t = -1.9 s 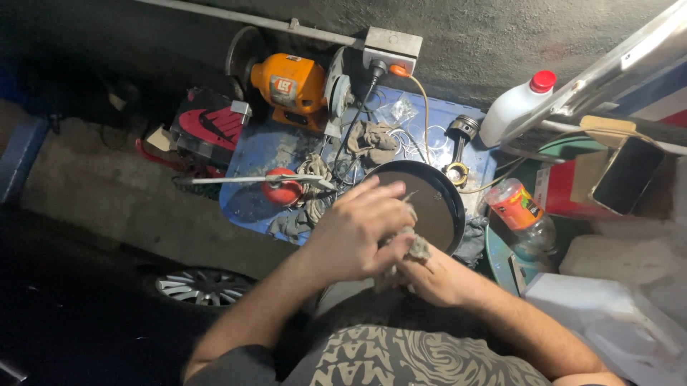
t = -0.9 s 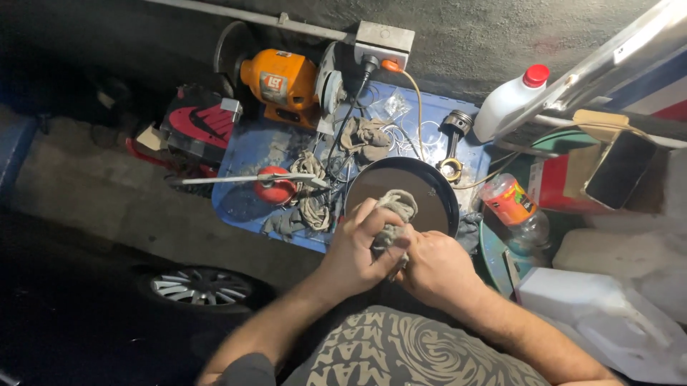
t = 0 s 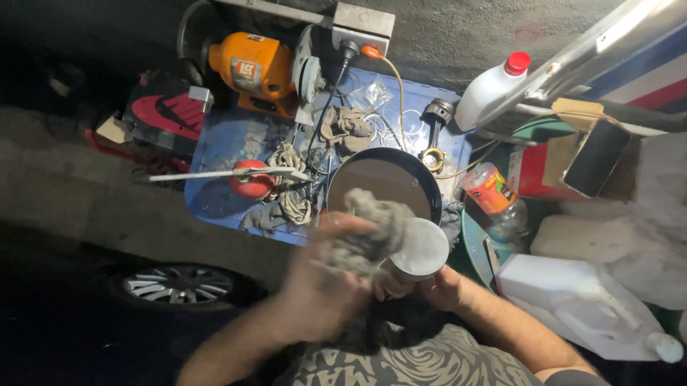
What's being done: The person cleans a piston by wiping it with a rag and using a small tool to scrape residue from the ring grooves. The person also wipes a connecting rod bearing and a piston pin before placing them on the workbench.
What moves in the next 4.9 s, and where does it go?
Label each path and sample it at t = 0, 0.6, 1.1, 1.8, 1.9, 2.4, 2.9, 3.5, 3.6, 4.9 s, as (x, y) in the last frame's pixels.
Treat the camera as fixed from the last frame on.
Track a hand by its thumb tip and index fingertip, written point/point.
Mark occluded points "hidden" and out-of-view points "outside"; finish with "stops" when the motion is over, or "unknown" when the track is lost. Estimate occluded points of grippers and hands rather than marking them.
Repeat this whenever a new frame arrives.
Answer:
silver piston with connecting rod: (419, 250) (463, 233) (460, 223) (478, 227) (471, 223) (476, 223) (463, 219) (425, 211) (426, 209) (427, 179)
dirty grey rag: (365, 236) (299, 225) (278, 211) stops
small teal and red screwdriver: (360, 218) (360, 218) (368, 206) (378, 190) (376, 188) (374, 206) (344, 236) (378, 210) (376, 204) (423, 146)
left hand: (373, 270)/(378, 232) (298, 216)/(293, 198) (358, 217)/(352, 218) (366, 203)/(366, 191) (359, 203)/(358, 192) (361, 223)/(354, 220) (330, 242)/(332, 233) (357, 220)/(367, 212) (359, 219)/(368, 211) (394, 172)/(408, 165)
right hand: (424, 271)/(391, 273) (488, 266)/(437, 265) (495, 231)/(425, 209) (467, 257)/(447, 210) (469, 254)/(442, 207) (481, 255)/(445, 205) (484, 235)/(441, 206) (443, 216)/(413, 211) (442, 215)/(413, 211) (422, 182)/(426, 189)

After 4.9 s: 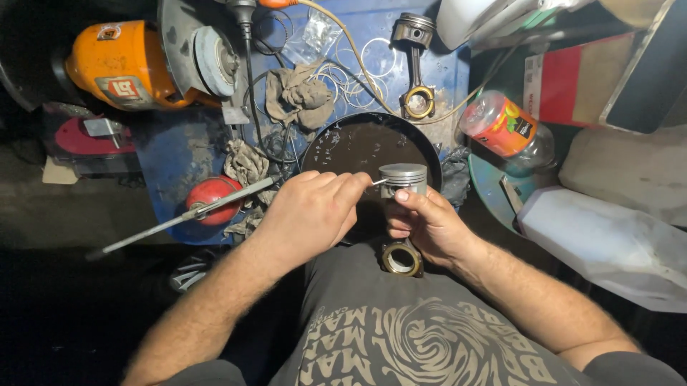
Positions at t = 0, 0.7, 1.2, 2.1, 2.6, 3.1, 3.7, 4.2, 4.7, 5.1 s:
silver piston with connecting rod: (403, 183) (415, 188) stops
small teal and red screwdriver: (375, 183) (354, 232) (342, 260) (389, 209) (392, 211) (389, 214) (338, 240) (383, 218) (404, 211) (403, 209)
left hand: (355, 198)/(371, 179) (356, 204)/(357, 210) (354, 232)/(363, 244) (373, 221)/(374, 212) (375, 220)/(382, 217) (371, 220)/(376, 222) (352, 227)/(345, 203) (368, 233)/(374, 220) (391, 224)/(390, 212) (388, 219)/(388, 211)
right hand: (396, 191)/(404, 196) (408, 198)/(415, 206) (404, 216)/(400, 208) (403, 211)/(400, 198) (407, 210)/(403, 199) (406, 209)/(405, 201) (405, 210)/(407, 206) (412, 215)/(403, 198) (407, 209)/(406, 195) (404, 209)/(407, 193)

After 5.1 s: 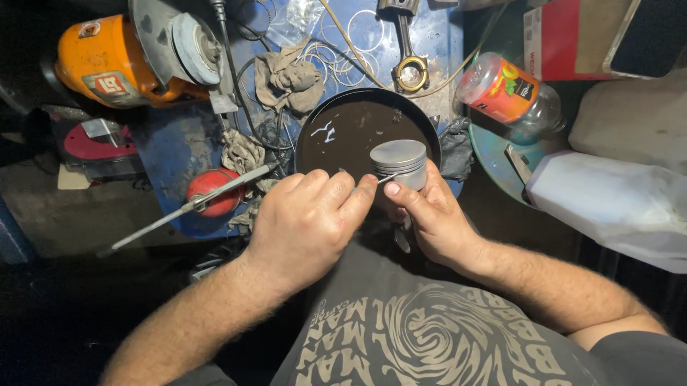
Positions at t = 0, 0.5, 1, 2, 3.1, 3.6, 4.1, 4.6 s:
silver piston with connecting rod: (399, 164) (400, 164) (401, 163) (418, 170) (424, 167) (427, 168) (433, 178) (428, 175)
small teal and red screwdriver: (383, 180) (388, 180) (391, 182) (396, 193) (401, 189) (404, 197) (404, 205) (401, 197)
left hand: (366, 192)/(368, 185) (372, 196)/(379, 184) (380, 188)/(381, 186) (384, 193)/(370, 212) (367, 194)/(368, 202) (382, 198)/(369, 213) (379, 204)/(365, 227) (376, 199)/(363, 215)
right hand: (392, 184)/(395, 167) (393, 184)/(395, 165) (403, 179)/(395, 164) (411, 197)/(394, 178) (406, 197)/(408, 159) (418, 193)/(402, 166) (419, 202)/(405, 176) (412, 206)/(400, 178)

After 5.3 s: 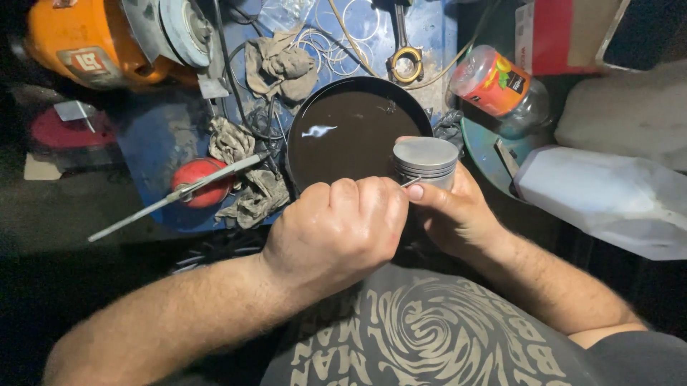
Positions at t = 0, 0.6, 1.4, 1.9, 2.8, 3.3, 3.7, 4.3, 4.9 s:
silver piston with connecting rod: (425, 162) (431, 172) (442, 173) (436, 175) (450, 177) (451, 191) (461, 206) (468, 192) (443, 192)
small teal and red screwdriver: (409, 183) (415, 199) (407, 193) (418, 201) (416, 206) (414, 222) (414, 228) (426, 222) (421, 222)
left hand: (401, 189)/(370, 216) (392, 204)/(373, 217) (393, 193)/(362, 221) (390, 202)/(373, 220) (408, 206)/(377, 223) (418, 226)/(375, 240) (421, 235)/(378, 246) (429, 226)/(388, 243) (421, 224)/(386, 244)
right hand: (410, 190)/(400, 148) (426, 192)/(402, 169) (432, 207)/(407, 167) (432, 208)/(405, 166) (421, 215)/(434, 149) (422, 226)/(432, 156) (421, 237)/(448, 168) (440, 232)/(452, 159) (431, 230)/(426, 162)

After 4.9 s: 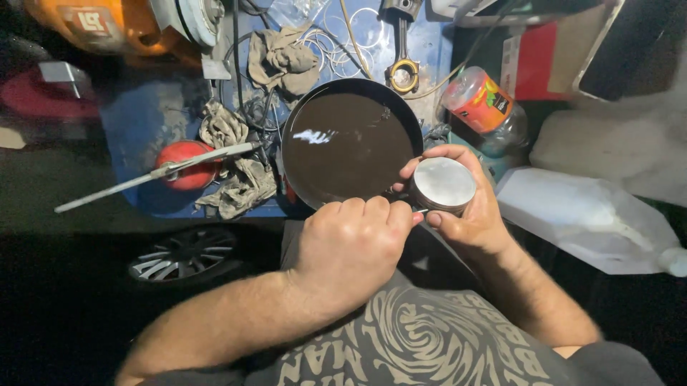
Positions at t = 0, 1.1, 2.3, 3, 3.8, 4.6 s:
silver piston with connecting rod: (442, 186) (434, 181) (420, 197) (423, 201) (426, 191) (436, 186)
small teal and red screwdriver: (420, 212) (412, 195) (411, 215) (414, 224) (416, 215) (419, 209)
left hand: (419, 214)/(384, 231) (407, 199)/(376, 206) (390, 214)/(373, 237) (416, 228)/(385, 225) (408, 217)/(394, 216) (409, 206)/(379, 233)
right hand: (430, 219)/(427, 159) (468, 150)/(417, 147) (414, 235)/(410, 168) (406, 241)/(418, 168) (405, 225)/(425, 161) (412, 220)/(440, 156)

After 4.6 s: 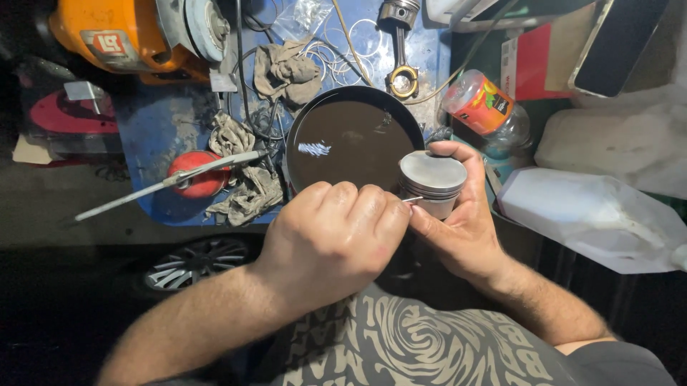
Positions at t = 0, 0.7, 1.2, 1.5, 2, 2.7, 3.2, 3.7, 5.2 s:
silver piston with connecting rod: (432, 181) (442, 189) (438, 186) (440, 185) (443, 182) (443, 189) (449, 194) (451, 196) (428, 193)
small teal and red screwdriver: (410, 199) (403, 200) (415, 207) (415, 203) (416, 210) (411, 220) (407, 220) (408, 217) (387, 201)
left hand: (400, 197)/(372, 225) (394, 197)/(362, 210) (409, 208)/(378, 215) (412, 206)/(382, 210) (413, 213)/(387, 224) (415, 220)/(377, 235) (411, 224)/(374, 223) (409, 220)/(375, 232) (385, 203)/(356, 218)
right hand: (408, 214)/(435, 152) (448, 225)/(423, 156) (442, 223)/(422, 157) (439, 225)/(427, 155) (443, 220)/(430, 151) (422, 225)/(430, 150) (414, 226)/(449, 178) (414, 223)/(455, 167) (390, 212)/(418, 162)

